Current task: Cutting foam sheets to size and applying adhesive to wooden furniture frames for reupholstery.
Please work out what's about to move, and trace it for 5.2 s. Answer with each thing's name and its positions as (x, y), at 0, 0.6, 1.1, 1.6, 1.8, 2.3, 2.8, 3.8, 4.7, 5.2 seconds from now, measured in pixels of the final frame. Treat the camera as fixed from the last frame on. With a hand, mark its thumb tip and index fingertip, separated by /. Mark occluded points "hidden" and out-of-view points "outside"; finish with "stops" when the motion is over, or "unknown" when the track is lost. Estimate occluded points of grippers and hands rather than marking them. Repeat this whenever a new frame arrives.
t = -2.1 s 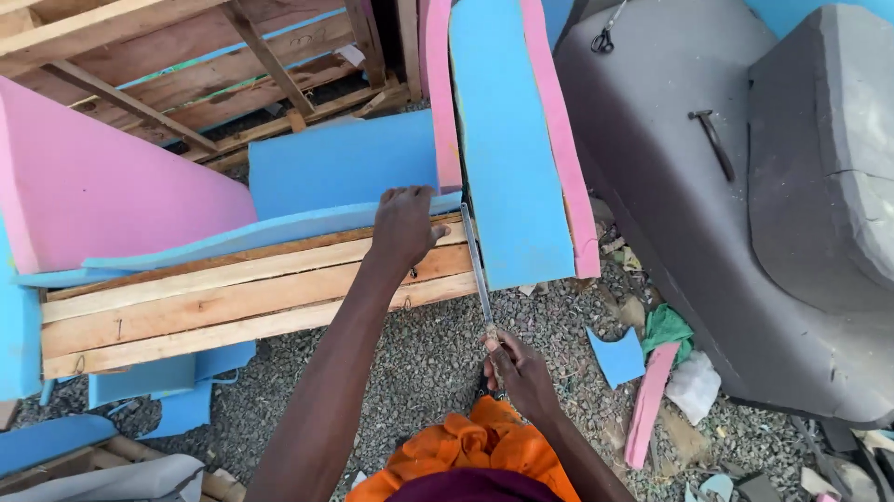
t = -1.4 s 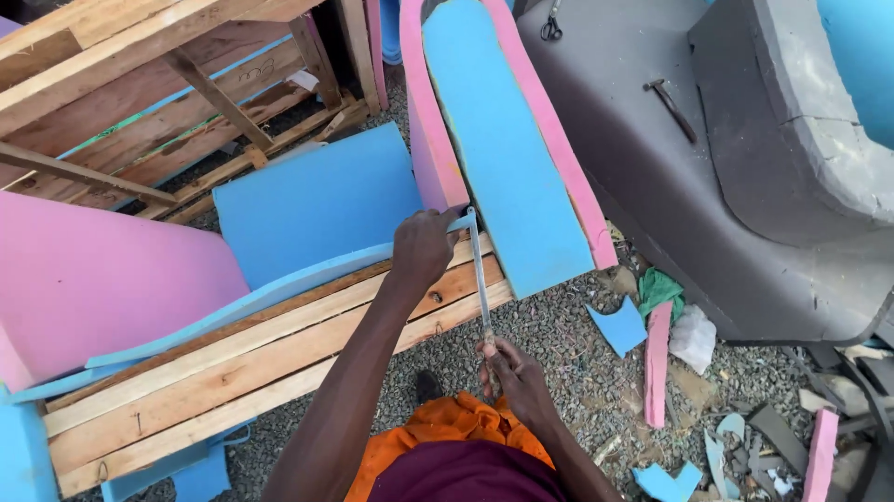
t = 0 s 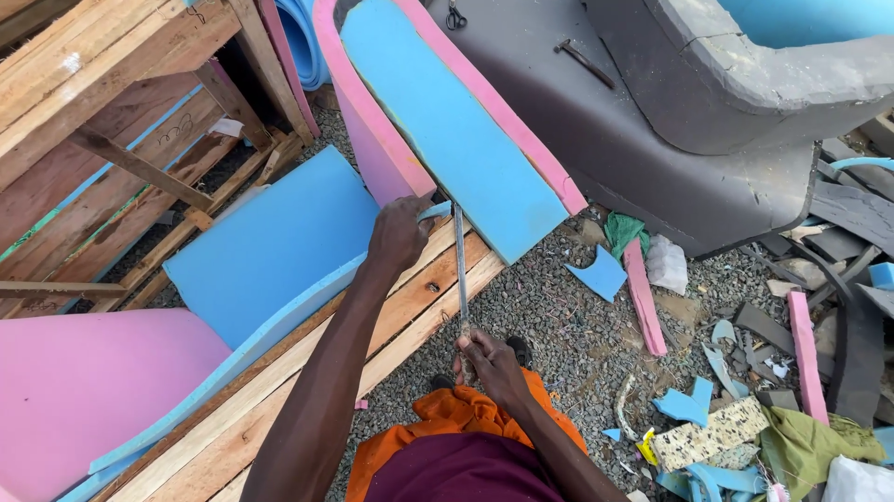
long thin knife with wrapped handle: (462, 283) (461, 278) (457, 286) (463, 262) (464, 280) (452, 287) (441, 305) (417, 337) (404, 283) (378, 348)
long blue foam strip: (286, 314) (283, 317) (292, 314) (295, 313) (310, 302) (286, 322) (277, 327) (278, 323) (286, 323) (278, 325)
left hand: (435, 219)/(431, 205) (437, 218)/(435, 203) (439, 220)/(439, 211) (441, 222)/(441, 214) (444, 222)/(442, 212) (439, 224)/(443, 217) (435, 234)/(429, 213) (407, 246)/(398, 237) (369, 268)/(365, 257) (369, 271)/(367, 257)
right hand: (460, 339)/(455, 354) (468, 332)/(454, 343) (469, 339)/(458, 349) (478, 305)/(467, 327) (478, 331)/(475, 355) (467, 332)/(456, 346) (461, 359)/(456, 363) (447, 394)/(457, 414) (434, 336)/(441, 368) (397, 409)/(409, 441)

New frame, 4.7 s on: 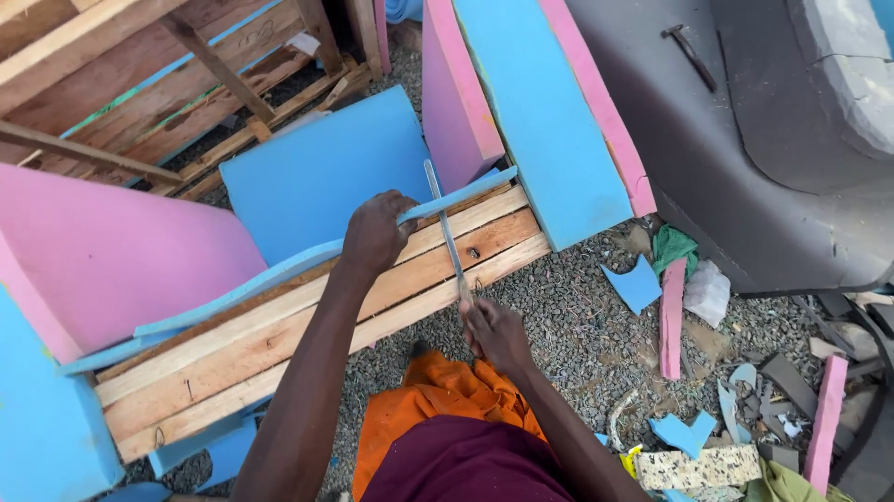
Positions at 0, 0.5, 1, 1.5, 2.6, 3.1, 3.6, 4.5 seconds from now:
long thin knife with wrapped handle: (450, 241) (410, 298) (404, 280) (379, 272) (347, 328) (327, 335) (294, 354) (264, 372)
long blue foam strip: (328, 251) (326, 250) (365, 235) (364, 236) (356, 246) (313, 261) (326, 262) (316, 285)
left hand: (419, 219)/(417, 206) (417, 221)/(418, 207) (375, 248)/(373, 235) (376, 242)/(375, 230) (362, 265)/(353, 232) (301, 271)/(305, 259) (301, 276)/(307, 265) (235, 329)/(238, 280)
right hand: (466, 300)/(464, 332) (414, 358)/(418, 390) (410, 350)/(401, 366) (385, 341)/(383, 371) (357, 410)/(356, 413) (338, 410)/(334, 428) (297, 425)/(297, 447) (273, 449)/(272, 450)

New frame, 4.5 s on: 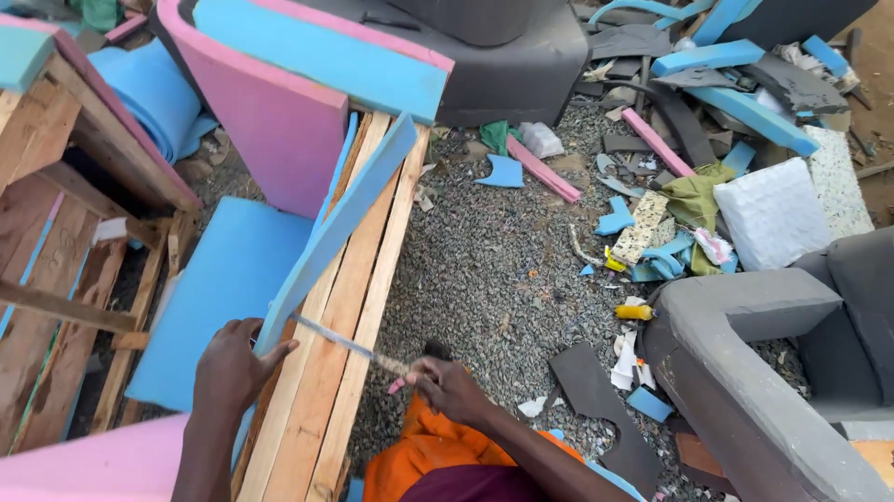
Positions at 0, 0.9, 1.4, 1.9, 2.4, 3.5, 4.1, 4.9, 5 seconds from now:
long thin knife with wrapped handle: (346, 343) (330, 392) (295, 400) (293, 422) (311, 482) outside outside (535, 424) (548, 429)
long blue foam strip: (319, 254) (339, 242) (336, 265) (340, 271) (344, 271) (372, 274) (372, 274) (385, 270) (390, 264)
small blue foam offcut: hidden hidden hidden hidden hidden (243, 457) (249, 470) (424, 351) (469, 371)
left hand: (295, 345)/(258, 323) (273, 354)/(271, 341) (255, 419)/(240, 401) (248, 420)/(245, 413) (232, 433)/(235, 408) (237, 489)/(220, 477) outside (379, 346)/(372, 342) (373, 339)/(368, 341)
right hand: (408, 379)/(409, 386) (383, 423)/(386, 423) (363, 436)/(365, 438) (359, 457)/(364, 458) outside outside outside outside/(521, 493) outside/(530, 500)

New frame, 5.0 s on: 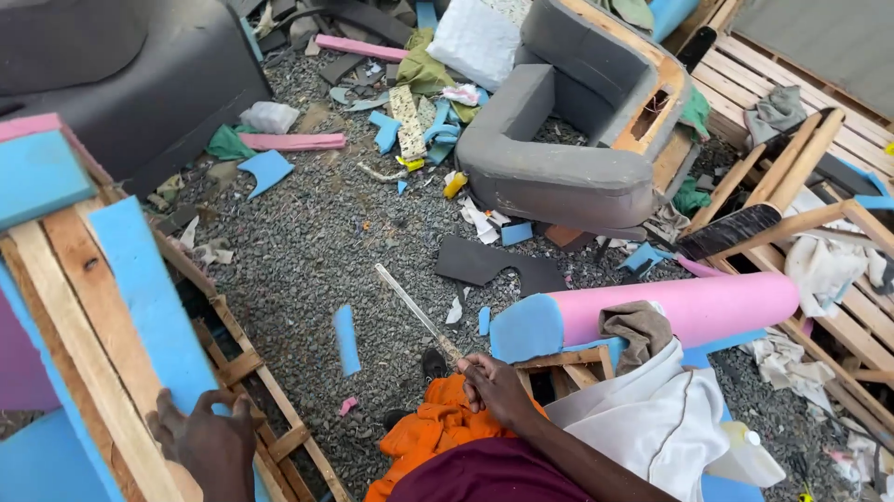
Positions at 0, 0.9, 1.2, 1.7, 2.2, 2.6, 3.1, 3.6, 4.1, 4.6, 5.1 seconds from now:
long thin knife with wrapped handle: (422, 317) (483, 249) (464, 223) (459, 275) (443, 259) (416, 285) (290, 225) (414, 279) (433, 301) (407, 244) (500, 164)
long blue foam strip: (168, 335) (460, 272) (380, 327) stops
small blue foam offcut: (345, 339) (458, 316) stops
left hand: (241, 401)/(237, 407) (377, 355)/(361, 346) (382, 379)/(368, 369) (373, 384)/(362, 379) (377, 390)/(363, 386) (368, 396)/(354, 391) (364, 400)/(351, 397) (361, 391)/(352, 390) (381, 363)/(370, 358) (364, 308)/(355, 312) (427, 222)/(418, 226)
right hand: (459, 365)/(454, 370) (478, 283)/(474, 300) (461, 265)/(451, 277) (458, 280)/(448, 295) (442, 307)/(435, 319) (416, 328)/(413, 344) (343, 301)/(336, 316) (436, 319)/(435, 341) (447, 322)/(448, 343) (419, 255)/(421, 278) (487, 212)/(480, 228)

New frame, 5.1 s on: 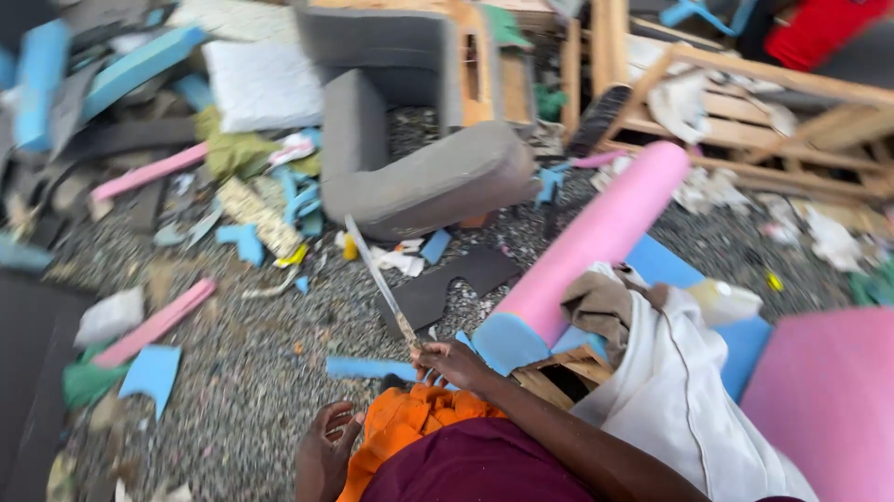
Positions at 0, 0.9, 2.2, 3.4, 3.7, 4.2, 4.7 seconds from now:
long thin knife with wrapped handle: (386, 293) (382, 279) outside outside outside outside outside
left hand: (359, 411)/(352, 405) (387, 268)/(390, 277) outside outside outside outside (415, 500)/(416, 496)
right hand: (410, 355)/(414, 371) (400, 327)/(408, 329) outside outside outside outside outside

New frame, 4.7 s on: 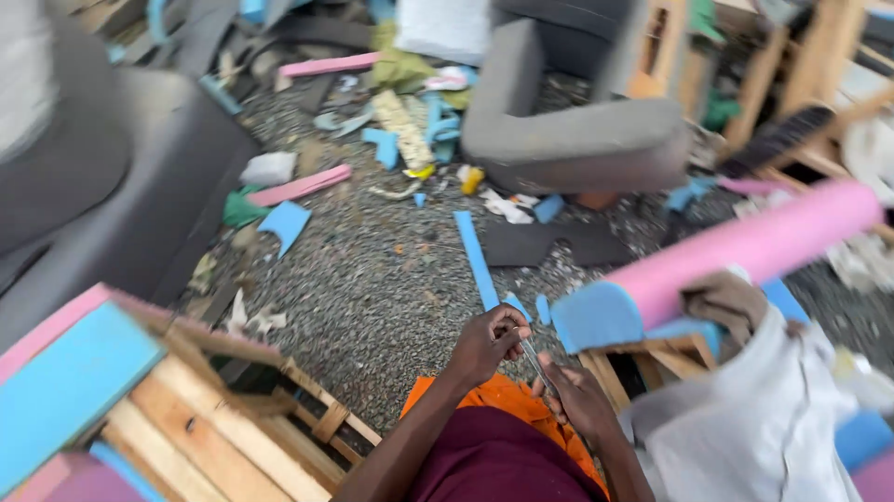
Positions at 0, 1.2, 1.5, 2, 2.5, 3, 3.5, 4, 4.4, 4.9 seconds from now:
long thin knife with wrapped handle: (535, 363) (285, 370) (211, 385) (142, 477) (115, 475) (134, 492) outside (40, 322) outside outside
left hand: (531, 329)/(528, 331) (253, 368)/(274, 371) (172, 400)/(215, 394) outside/(141, 487) outside/(111, 493) outside outside outside/(42, 327) outside outside
right hand: (540, 352)/(538, 400) (286, 360)/(308, 364) (211, 373)/(252, 372) (159, 458)/(179, 465) (120, 455)/(162, 443) (122, 479)/(182, 443) (161, 467)/(186, 460) (87, 282)/(127, 272) (22, 212)/(65, 214) outside

